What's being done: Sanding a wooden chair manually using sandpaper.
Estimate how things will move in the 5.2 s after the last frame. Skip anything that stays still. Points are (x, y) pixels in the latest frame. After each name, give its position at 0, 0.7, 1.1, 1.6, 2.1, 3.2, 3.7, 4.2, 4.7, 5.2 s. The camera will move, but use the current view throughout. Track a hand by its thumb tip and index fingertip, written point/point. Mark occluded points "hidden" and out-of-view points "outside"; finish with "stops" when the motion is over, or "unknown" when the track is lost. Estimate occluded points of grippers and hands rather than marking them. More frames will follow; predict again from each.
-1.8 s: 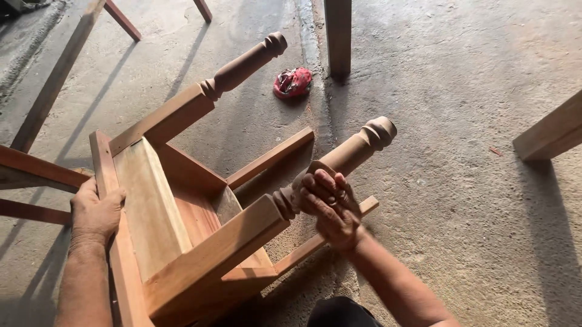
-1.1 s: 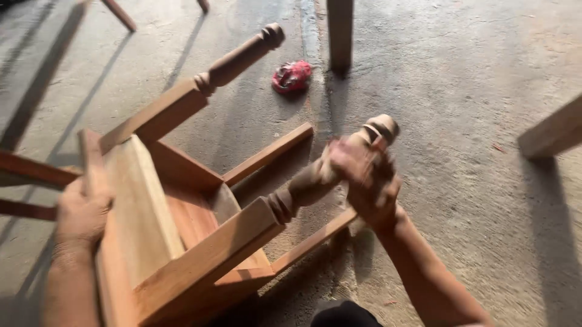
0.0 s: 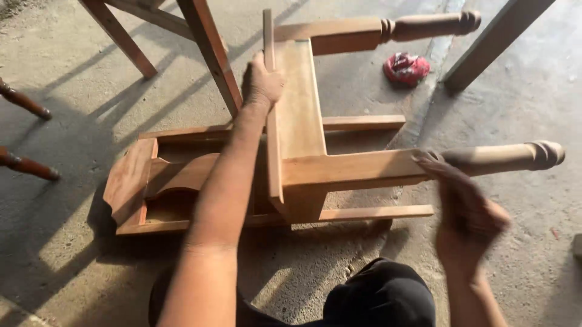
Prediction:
unfinished wooden chair: (296, 145) (299, 153) (297, 153) (293, 158) (247, 152) (256, 155) (259, 154) (249, 149) (259, 149) (255, 146)
piece of sandpaper: (486, 218) (292, 156) (292, 105) (294, 104) (291, 96) (312, 75) (321, 74) (298, 91) (303, 115) (309, 142)
left hand: (278, 73)/(275, 62) (288, 68)/(267, 61) (288, 73)/(267, 67) (280, 76)/(259, 67) (292, 215)/(254, 160) (305, 219)/(270, 167) (306, 217)/(270, 167) (283, 210)/(258, 161) (291, 215)/(264, 165) (291, 215)/(261, 165)
right hand: (425, 181)/(418, 166) (282, 176)/(272, 156) (283, 127)/(276, 112) (282, 127)/(279, 117) (277, 120)/(277, 106) (314, 90)/(316, 90) (320, 89)/(319, 83) (293, 107)/(288, 99) (298, 136)/(291, 119) (308, 164)/(293, 146)

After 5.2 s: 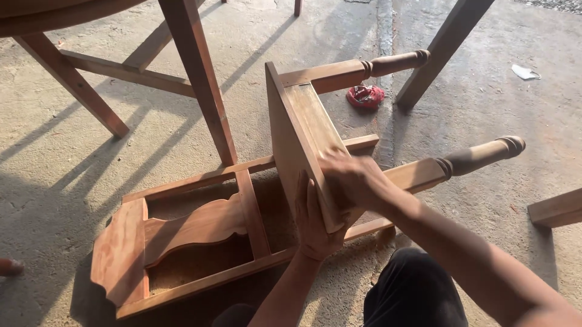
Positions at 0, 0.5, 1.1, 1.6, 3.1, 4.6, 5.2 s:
unfinished wooden chair: (305, 163) (306, 160) (306, 159) (306, 154) (309, 152) (304, 159) (302, 160)
piece of sandpaper: (335, 156) (342, 167) (318, 115) (315, 103) (323, 116) (356, 172) (315, 164)
right hand: (336, 175)/(321, 161) (343, 185)/(327, 174) (319, 132)/(305, 124) (318, 118)/(303, 111) (322, 133)/(308, 125) (354, 171)/(345, 158) (325, 173)/(313, 154)

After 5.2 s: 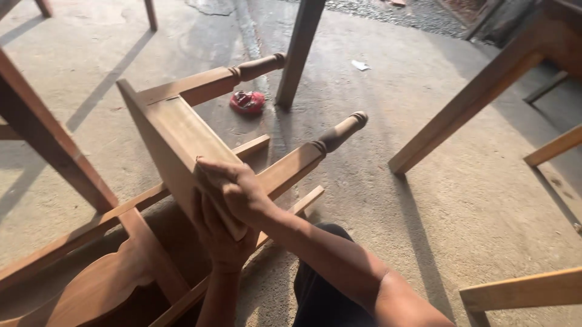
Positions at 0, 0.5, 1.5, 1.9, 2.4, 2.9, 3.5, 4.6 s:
piece of sandpaper: (207, 177) (199, 173) (214, 165) (210, 167) (195, 139) (178, 118) (172, 104) (144, 84)
right hand: (220, 183)/(202, 167) (222, 185)/(195, 163) (220, 167)/(205, 154) (220, 170)/(204, 158) (201, 140)/(188, 131) (184, 119)/(171, 112) (180, 104)/(164, 100) (149, 90)/(137, 84)

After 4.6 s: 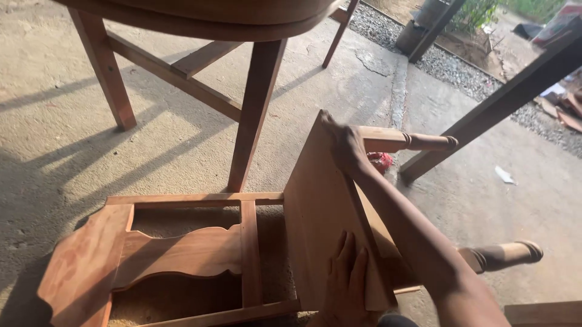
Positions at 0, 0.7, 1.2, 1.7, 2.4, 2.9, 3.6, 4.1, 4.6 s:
unfinished wooden chair: (336, 218) (335, 214) (335, 212) (334, 210) (342, 210) (365, 233) (433, 249) (379, 221) (392, 219)
piece of sandpaper: (327, 123) (331, 128) (328, 125) (327, 123) (332, 118) (351, 168) (343, 256) (330, 170) (321, 170)
left hand: (392, 294)/(359, 246) (386, 291)/(362, 244) (387, 294)/(361, 247) (389, 290)/(361, 247) (391, 293)/(361, 243) (381, 289)/(366, 246) (339, 240)/(326, 228) (336, 160)/(320, 167) (326, 158)/(316, 166)
right hand: (330, 129)/(321, 119) (334, 134)/(323, 122) (330, 131)/(322, 118) (329, 127)/(322, 117) (337, 135)/(329, 123) (354, 183)/(347, 176) (490, 260)/(493, 246) (439, 225)/(437, 234) (441, 229)/(442, 234)

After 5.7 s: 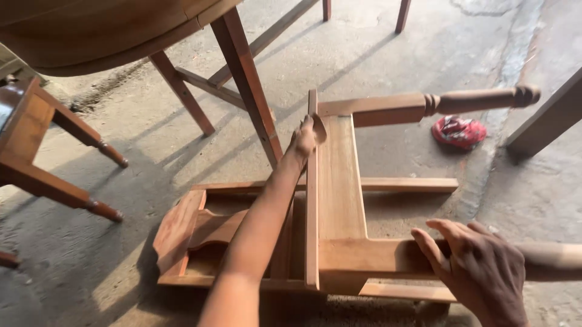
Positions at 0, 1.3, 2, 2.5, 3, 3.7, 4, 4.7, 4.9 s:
unfinished wooden chair: (327, 209) (321, 204) (334, 224) (335, 224) (332, 227) (327, 216) (327, 225) (336, 230) (336, 230)
piece of sandpaper: (317, 130) (317, 176) (325, 282) (327, 268) (321, 284) (318, 291) (319, 301) (317, 189) (319, 248)
left hand: (309, 116)/(321, 126) (312, 157)/(322, 167) (306, 262)/(315, 225) (321, 252)/(333, 237) (322, 289)/(325, 276) (321, 287)/(321, 277) (308, 289)/(301, 248) (312, 171)/(316, 173) (317, 223)/(321, 220)
right hand: (417, 233)/(435, 224) (422, 224)/(434, 217) (424, 225)/(441, 225) (423, 226)/(440, 227) (425, 232)/(442, 226) (435, 229)/(447, 220) (432, 231)/(445, 224) (426, 224)/(441, 222) (433, 225)/(444, 220)

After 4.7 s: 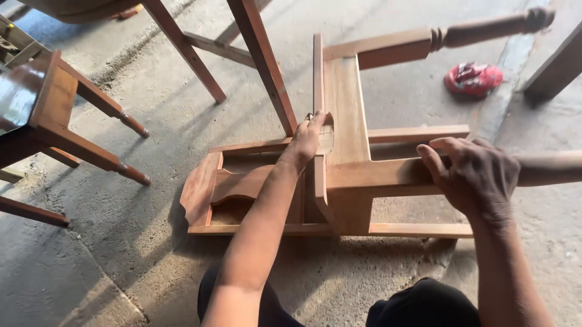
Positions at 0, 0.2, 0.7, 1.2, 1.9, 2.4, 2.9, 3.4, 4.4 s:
unfinished wooden chair: (336, 150) (337, 150) (263, 196) (310, 173) (330, 159) (332, 153) (335, 157) (332, 154) (337, 156)
piece of sandpaper: (325, 134) (327, 182) (313, 288) (412, 181) (336, 166) (406, 159) (419, 159) (421, 159) (426, 159)
left hand: (318, 114)/(323, 120) (324, 157)/(328, 159) (261, 273)/(284, 215) (320, 126)/(278, 103) (327, 128)/(305, 104) (330, 126)/(305, 100) (331, 133)/(305, 105) (325, 133)/(304, 103) (332, 129)/(310, 97)
right hand: (422, 148)/(437, 147) (427, 147)/(440, 144) (343, 260)/(320, 259) (415, 181)/(415, 180) (333, 188)/(320, 176) (386, 183)/(372, 177) (394, 181)/(377, 177) (399, 184)/(383, 177) (397, 183)/(387, 177)

